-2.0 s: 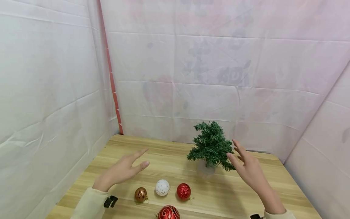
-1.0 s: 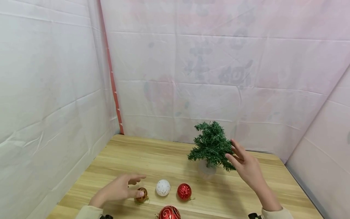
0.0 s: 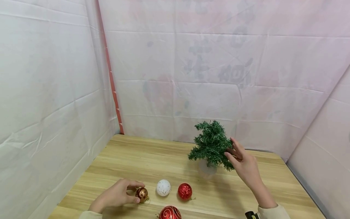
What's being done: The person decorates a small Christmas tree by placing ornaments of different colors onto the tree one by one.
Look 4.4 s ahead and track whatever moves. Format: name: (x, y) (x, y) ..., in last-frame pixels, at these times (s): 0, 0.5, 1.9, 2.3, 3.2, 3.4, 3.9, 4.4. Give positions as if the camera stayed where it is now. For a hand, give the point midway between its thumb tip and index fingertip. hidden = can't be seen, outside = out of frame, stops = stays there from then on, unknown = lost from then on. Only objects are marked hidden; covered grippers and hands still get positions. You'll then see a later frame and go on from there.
shiny bronze-gold ball ornament: (142, 195) (142, 195) (143, 187) (146, 178) (151, 168) (152, 166) (160, 162) (166, 159)
left hand: (145, 196) (145, 197) (146, 188) (148, 179) (153, 169) (154, 167) (162, 163) (169, 161)

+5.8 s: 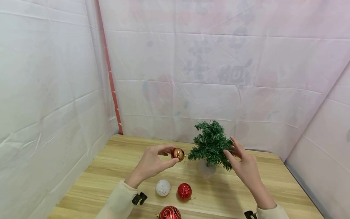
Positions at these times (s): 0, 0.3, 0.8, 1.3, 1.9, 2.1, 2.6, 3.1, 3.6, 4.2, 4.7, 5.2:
right hand: (233, 147) (234, 145) (229, 147) (224, 148) (215, 152) (213, 154) (206, 156) (201, 159) (197, 161) (196, 164) (197, 162) (198, 160)

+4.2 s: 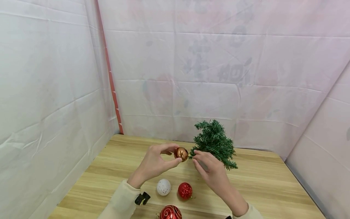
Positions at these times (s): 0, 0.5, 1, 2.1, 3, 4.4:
shiny bronze-gold ball ornament: (181, 155) (181, 156) (180, 158) (182, 164) (184, 168) (188, 170)
left hand: (184, 156) (184, 157) (184, 159) (186, 165) (189, 170) (194, 162)

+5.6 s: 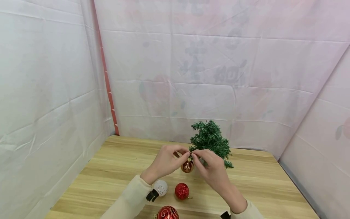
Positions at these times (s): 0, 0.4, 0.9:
shiny bronze-gold ball ornament: (187, 165) (192, 162) (199, 159)
left hand: (194, 155) (199, 152) (206, 148)
right hand: (196, 157) (200, 154) (207, 151)

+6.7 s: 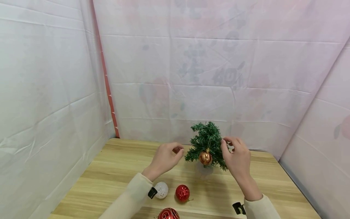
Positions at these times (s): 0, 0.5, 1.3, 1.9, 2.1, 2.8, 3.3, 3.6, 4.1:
white speckled ball ornament: (161, 190) (161, 190) (161, 190) (161, 190) (161, 190) (161, 190) (163, 192) (166, 195) (181, 206)
left hand: (188, 152) (181, 157) (172, 164) (169, 168) (168, 173) (168, 184) (168, 188) (171, 191) (182, 201)
right hand: (228, 141) (230, 141) (231, 141) (231, 143) (234, 148) (234, 149) (234, 149) (235, 149) (237, 146)

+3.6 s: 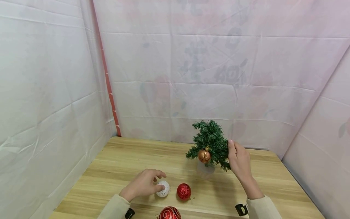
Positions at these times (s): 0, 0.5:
white speckled ball ornament: (162, 189) (176, 201)
left hand: (168, 186) (179, 196)

